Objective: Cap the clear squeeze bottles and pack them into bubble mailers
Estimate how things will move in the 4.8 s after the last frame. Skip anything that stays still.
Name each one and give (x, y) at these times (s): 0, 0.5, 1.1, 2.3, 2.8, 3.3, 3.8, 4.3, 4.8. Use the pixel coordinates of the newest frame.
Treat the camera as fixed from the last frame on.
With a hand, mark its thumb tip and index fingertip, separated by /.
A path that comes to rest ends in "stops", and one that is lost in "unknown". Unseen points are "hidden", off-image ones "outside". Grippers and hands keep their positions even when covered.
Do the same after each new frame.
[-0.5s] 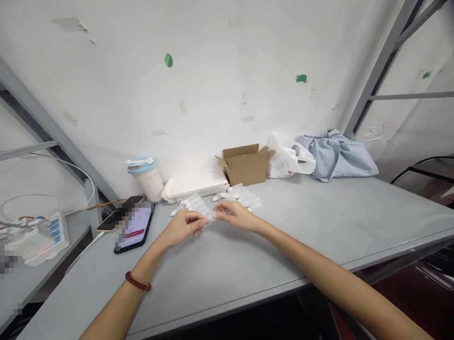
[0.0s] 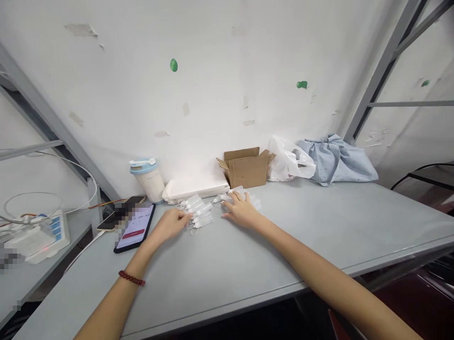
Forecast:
clear squeeze bottle with white cap: hidden (227, 198) (219, 205) (217, 208) (217, 209) (217, 211) stops
left hand: (193, 214)/(184, 227) (197, 209)/(193, 220) (206, 212)/(202, 222) (207, 215)/(208, 217) (207, 215)/(208, 217) (208, 217)/(209, 220) (208, 218)/(209, 222) (206, 216)/(207, 218) (209, 220)/(210, 226)
right hand: (223, 215)/(223, 204) (227, 199)/(222, 196) (220, 200)/(220, 203) (220, 200)/(221, 206) (219, 200)/(222, 207) (220, 201)/(222, 211) (219, 203)/(225, 216) (219, 201)/(224, 212) (217, 205)/(221, 214)

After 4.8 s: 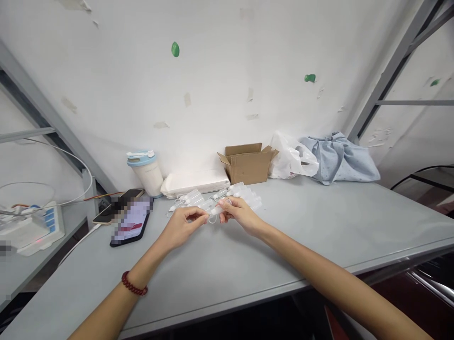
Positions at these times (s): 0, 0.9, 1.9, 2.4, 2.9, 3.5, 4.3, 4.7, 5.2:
clear squeeze bottle with white cap: (217, 210) (200, 207) hidden hidden hidden hidden hidden hidden hidden
clear squeeze bottle with white cap: hidden hidden (216, 198) (210, 207) stops
left hand: (210, 216)/(210, 222) (198, 203)/(196, 210) (194, 203)/(196, 203) (204, 207)/(203, 216) (203, 204)/(198, 213) (203, 205)/(199, 213) (204, 205)/(200, 214) (200, 201)/(199, 209) (201, 202)/(199, 211)
right hand: (219, 200)/(222, 210) (224, 193)/(223, 186) (222, 197)/(217, 192) (219, 207)/(212, 204) (217, 209)/(209, 207) stops

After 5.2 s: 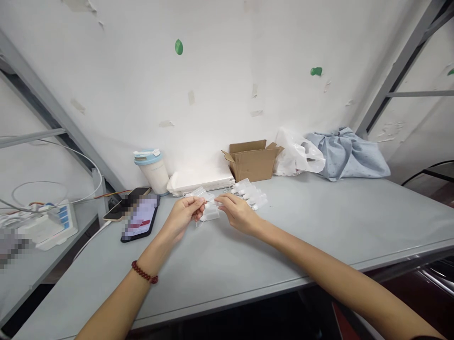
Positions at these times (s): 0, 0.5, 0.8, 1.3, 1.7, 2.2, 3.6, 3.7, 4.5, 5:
left hand: (207, 199)/(205, 207) (207, 199)/(204, 208) (207, 199)/(206, 208) (211, 203)/(208, 211) (212, 202)/(210, 212) (210, 202)/(210, 210) (189, 197)/(190, 197) (191, 197)/(191, 197) (212, 206)/(213, 205) (211, 203)/(211, 212)
right hand: (222, 206)/(213, 203) (222, 206)/(213, 203) (222, 207)/(213, 204) (222, 210)/(212, 207) (222, 209)/(212, 206) (221, 208)/(213, 205) (240, 194)/(235, 188) (241, 195)/(235, 188) (226, 195)/(223, 194) (224, 199)/(221, 199)

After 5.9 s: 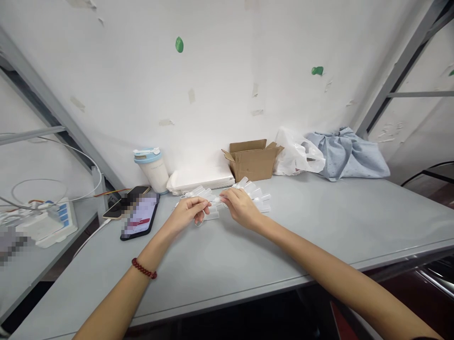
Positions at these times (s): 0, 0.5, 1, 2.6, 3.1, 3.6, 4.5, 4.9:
clear squeeze bottle with white cap: (218, 200) (218, 200) (219, 201) (204, 195) (204, 195) (204, 195) hidden hidden
clear squeeze bottle with white cap: hidden hidden hidden (241, 205) (241, 205) (239, 204) (236, 200) (231, 201)
left hand: (211, 203)/(210, 211) (210, 203)/(211, 210) (211, 205)/(211, 211) (191, 195)/(191, 193) (192, 196)/(193, 194) (193, 196)/(194, 195) (208, 203)/(209, 206) (217, 208)/(218, 213)

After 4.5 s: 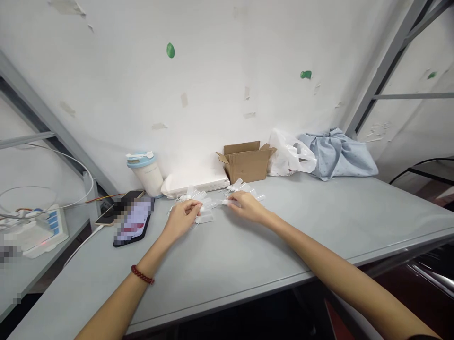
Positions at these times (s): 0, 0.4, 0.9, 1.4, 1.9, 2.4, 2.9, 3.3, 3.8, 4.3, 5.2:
clear squeeze bottle with white cap: (231, 202) (225, 204) (223, 206) (223, 207) (223, 208) (224, 210) (222, 212) (222, 214) (221, 211) (221, 217) (202, 203)
left hand: (203, 206)/(204, 208) (211, 211)/(212, 215) (213, 211)/(212, 218) (213, 212)/(213, 217) (215, 212)/(213, 220) (216, 213)/(213, 221) (216, 214)/(213, 223) (217, 215)/(213, 225) (213, 212)/(211, 220) (217, 217)/(212, 226) (193, 206)/(192, 207)
right hand: (230, 204)/(229, 204) (226, 200)/(228, 210) (225, 202)/(227, 211) (224, 203)/(227, 212) (224, 204)/(227, 213) (223, 205)/(226, 214) (222, 208)/(223, 215) (221, 210)/(222, 217) (222, 206)/(226, 216) (221, 211)/(223, 219) (232, 207)/(225, 201)

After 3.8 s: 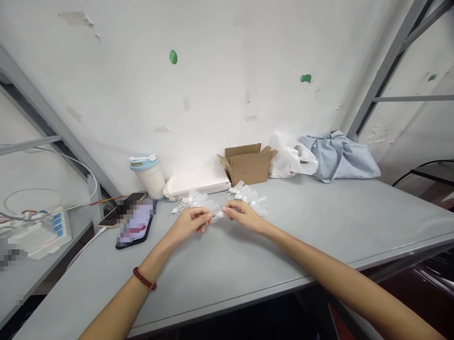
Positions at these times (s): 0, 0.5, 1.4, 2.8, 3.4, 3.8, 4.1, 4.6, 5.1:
clear squeeze bottle with white cap: (222, 213) (222, 219) (203, 206) hidden hidden hidden hidden hidden hidden
clear squeeze bottle with white cap: hidden hidden (231, 204) (223, 211) stops
left hand: (214, 214)/(213, 222) (218, 219)/(214, 229) (195, 209)/(193, 210) (214, 210)/(211, 220) stops
right hand: (223, 209)/(227, 218) (222, 214)/(224, 222) (233, 209)/(226, 203) (223, 206)/(227, 216) stops

